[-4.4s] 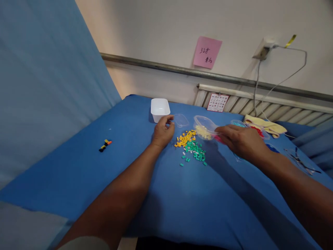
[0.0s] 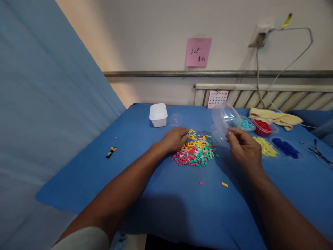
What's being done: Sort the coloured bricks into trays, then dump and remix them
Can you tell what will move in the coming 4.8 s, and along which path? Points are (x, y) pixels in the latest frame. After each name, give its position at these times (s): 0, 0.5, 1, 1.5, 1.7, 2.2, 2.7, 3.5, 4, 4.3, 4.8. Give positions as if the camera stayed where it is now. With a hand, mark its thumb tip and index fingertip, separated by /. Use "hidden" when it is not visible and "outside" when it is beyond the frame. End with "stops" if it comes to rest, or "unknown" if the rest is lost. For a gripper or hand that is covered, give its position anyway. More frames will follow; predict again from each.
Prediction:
clear two-compartment plastic tray: (225, 123) (197, 109) (196, 115) stops
clear lid for teal bricks: hidden hidden (239, 145) (239, 145) (239, 145) (239, 145) (239, 145) (239, 145) (227, 140) (214, 143) (211, 129)
pile of mixed coloured bricks: (195, 150) (195, 152) (195, 152) (190, 158) (197, 157) (204, 152) (205, 150) (206, 151) (204, 152) stops
left hand: (188, 136)/(188, 132) (186, 136)/(184, 131) (187, 137)/(188, 133) (191, 142)/(198, 141) (199, 168)/(205, 153) (193, 142)/(193, 134) (208, 165)/(207, 159) (202, 152)/(198, 151) (201, 146)/(199, 144) (196, 140)/(198, 138) (196, 140)/(197, 138)
right hand: (228, 134)/(228, 130) (203, 116)/(203, 116) (195, 129)/(197, 126) (190, 150)/(189, 150) (201, 158)/(198, 158) (267, 155)/(282, 151) (261, 150)/(275, 146) (246, 146)/(258, 149) (228, 152)/(240, 138) (222, 149)/(224, 141) (224, 131)/(227, 132)

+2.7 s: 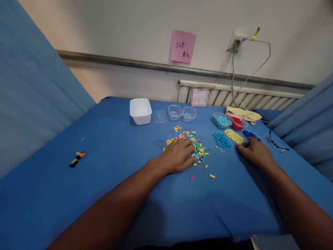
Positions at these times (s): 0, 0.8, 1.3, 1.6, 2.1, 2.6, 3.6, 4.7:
clear lid for teal bricks: (222, 140) (222, 140) (211, 136) (202, 140) (197, 127) (126, 135) stops
clear tub for light blue bricks: (222, 121) (222, 121) (222, 121) (222, 121) (222, 121) (222, 121) (223, 120) (193, 134)
pile of mixed coloured bricks: (193, 148) (193, 148) (192, 150) (190, 151) (190, 151) (195, 155) (189, 150) (188, 150)
left hand: (197, 162)/(195, 156) (190, 149)/(186, 150) (189, 144)/(187, 142) (184, 138)/(185, 136) (183, 138)/(184, 136) (194, 154)/(191, 155) (178, 130)/(178, 140) (172, 126)/(178, 129)
right hand: (236, 143)/(246, 139) (227, 141)/(234, 143) (212, 147)/(221, 134) (209, 145)/(209, 137) (210, 128)/(212, 128) (165, 126)/(167, 128) (228, 122)/(231, 127) (204, 136)/(207, 135)

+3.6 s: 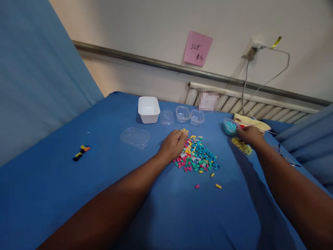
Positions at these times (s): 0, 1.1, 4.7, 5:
clear tub for light blue bricks: (232, 127) (202, 138) (115, 140) (115, 140)
clear tub for red bricks: (243, 126) (243, 126) (243, 130) (233, 131)
left hand: (187, 133)/(185, 143) (181, 128)/(186, 132) (197, 155)/(194, 156) (190, 144)/(192, 141)
right hand: (236, 130)/(239, 135) (213, 142)/(215, 141) (248, 124)/(250, 121) unknown

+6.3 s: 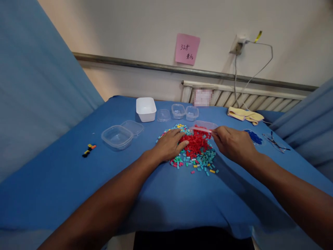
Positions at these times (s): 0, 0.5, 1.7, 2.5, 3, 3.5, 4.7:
clear tub for red bricks: (203, 129) (215, 125) (138, 126) (137, 130) (209, 115) (205, 113) (205, 113)
clear lid for yellow bricks: (233, 136) (233, 136) (233, 136) (233, 136) (233, 136) (233, 136) (214, 128)
pile of mixed coloured bricks: (193, 149) (186, 147) (183, 157) (181, 158) (190, 151) stops
left hand: (188, 143)/(186, 136) (212, 167)/(209, 150) (198, 162)/(199, 153) (195, 160)/(198, 152) (199, 159)/(199, 147) (197, 155)/(197, 143) (197, 155)/(197, 143)
right hand: (212, 135)/(216, 136) (226, 133)/(229, 134) (150, 124)/(151, 126) (147, 128)/(148, 129) (210, 112)/(212, 113) unknown

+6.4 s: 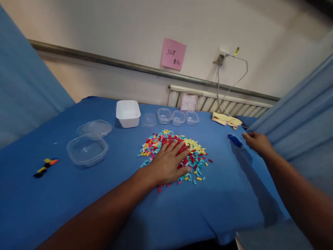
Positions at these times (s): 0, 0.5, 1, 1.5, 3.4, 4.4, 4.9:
clear lid for dark blue bricks: (235, 141) (233, 139) (226, 139) (190, 139) (102, 131) stops
left hand: (191, 171)/(189, 151) (188, 165)/(190, 153) (169, 139)/(170, 137) (156, 130)/(159, 134) unknown
right hand: (242, 132)/(242, 137) (230, 142)/(238, 146) (227, 144)/(231, 144) (198, 139)/(198, 140) (137, 129)/(139, 131) (198, 171)/(187, 150) (180, 159)/(171, 146)

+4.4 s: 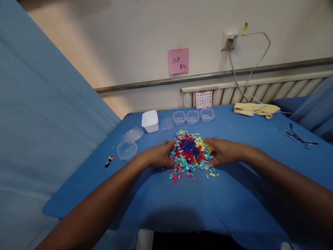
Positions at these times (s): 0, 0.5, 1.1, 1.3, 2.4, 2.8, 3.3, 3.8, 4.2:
pile of mixed coloured bricks: (190, 153) (188, 152) (190, 153) (192, 154) (196, 156) (193, 150) (193, 155) (194, 157) (197, 155)
right hand: (212, 165)/(201, 145) (191, 153)/(184, 142) (191, 142)/(182, 130) (190, 138)/(183, 130) (194, 138)/(184, 136) (203, 130)/(194, 126) (207, 131)/(197, 123) (207, 129)/(199, 122) (207, 139)/(205, 131)

